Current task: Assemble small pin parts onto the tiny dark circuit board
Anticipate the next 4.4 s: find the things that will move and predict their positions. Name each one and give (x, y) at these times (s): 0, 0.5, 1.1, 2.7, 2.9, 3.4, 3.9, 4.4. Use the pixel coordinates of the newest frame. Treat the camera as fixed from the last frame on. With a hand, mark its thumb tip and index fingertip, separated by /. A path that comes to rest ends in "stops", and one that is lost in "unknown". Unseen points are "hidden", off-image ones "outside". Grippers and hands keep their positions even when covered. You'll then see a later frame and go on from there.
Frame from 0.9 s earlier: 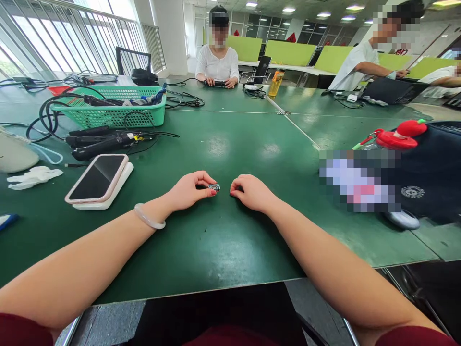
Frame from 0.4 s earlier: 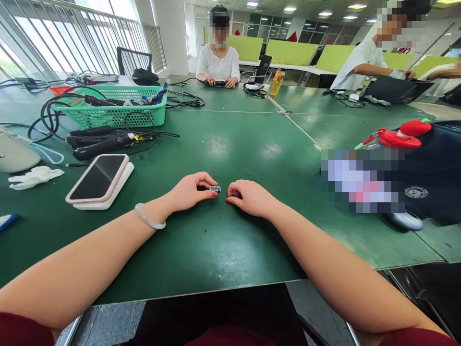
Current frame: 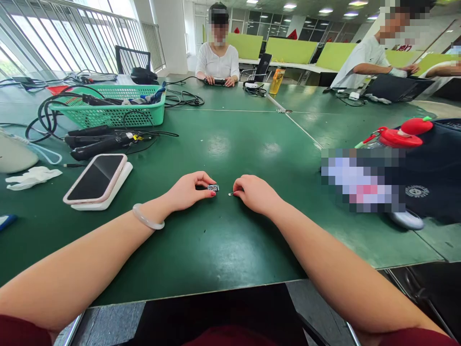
tiny dark circuit board: (213, 187) (214, 191) (212, 192) hidden hidden hidden hidden (204, 181)
small metal pin part: (230, 194) (222, 190) hidden hidden hidden hidden hidden hidden
right hand: (235, 192)/(236, 194) (229, 189)/(229, 192) (218, 190)/(219, 192) (229, 187)/(228, 192) (228, 188)/(227, 192) (228, 188)/(226, 191) (227, 193)/(224, 188) (225, 196)/(223, 192)

